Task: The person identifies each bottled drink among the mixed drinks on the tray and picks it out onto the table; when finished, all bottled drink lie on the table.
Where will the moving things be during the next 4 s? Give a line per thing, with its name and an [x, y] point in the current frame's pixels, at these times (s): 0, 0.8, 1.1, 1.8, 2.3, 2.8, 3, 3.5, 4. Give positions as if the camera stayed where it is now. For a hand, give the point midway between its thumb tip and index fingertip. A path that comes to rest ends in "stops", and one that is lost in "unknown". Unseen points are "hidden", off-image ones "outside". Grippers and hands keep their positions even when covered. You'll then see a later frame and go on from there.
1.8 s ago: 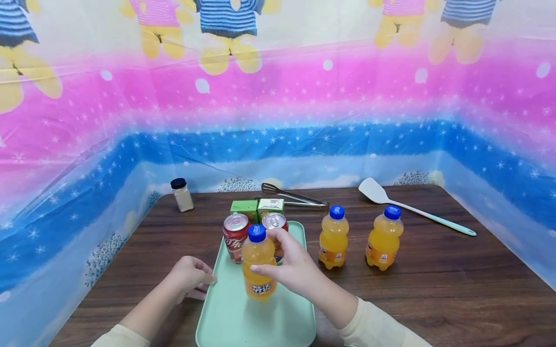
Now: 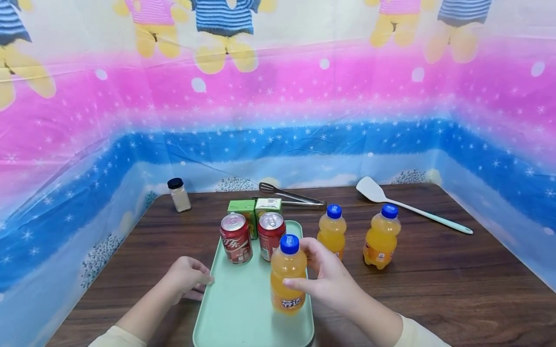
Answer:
orange soda bottle with blue cap: [288, 276] [300, 283] [301, 287] [305, 293] [305, 294] [309, 289] [311, 285] [317, 278] [325, 274]
right hand: [282, 255] [293, 261] [294, 266] [297, 273] [297, 273] [301, 268] [304, 264] [309, 258] [317, 255]

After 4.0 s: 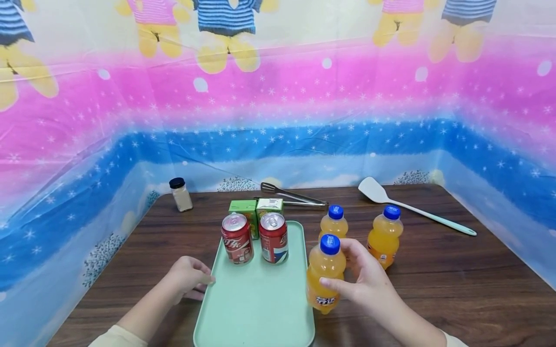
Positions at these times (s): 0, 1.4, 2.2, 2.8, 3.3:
orange soda bottle with blue cap: [327, 276] [343, 281] [344, 286] [343, 288] hidden
right hand: [318, 256] [335, 260] [335, 265] [335, 269] unknown

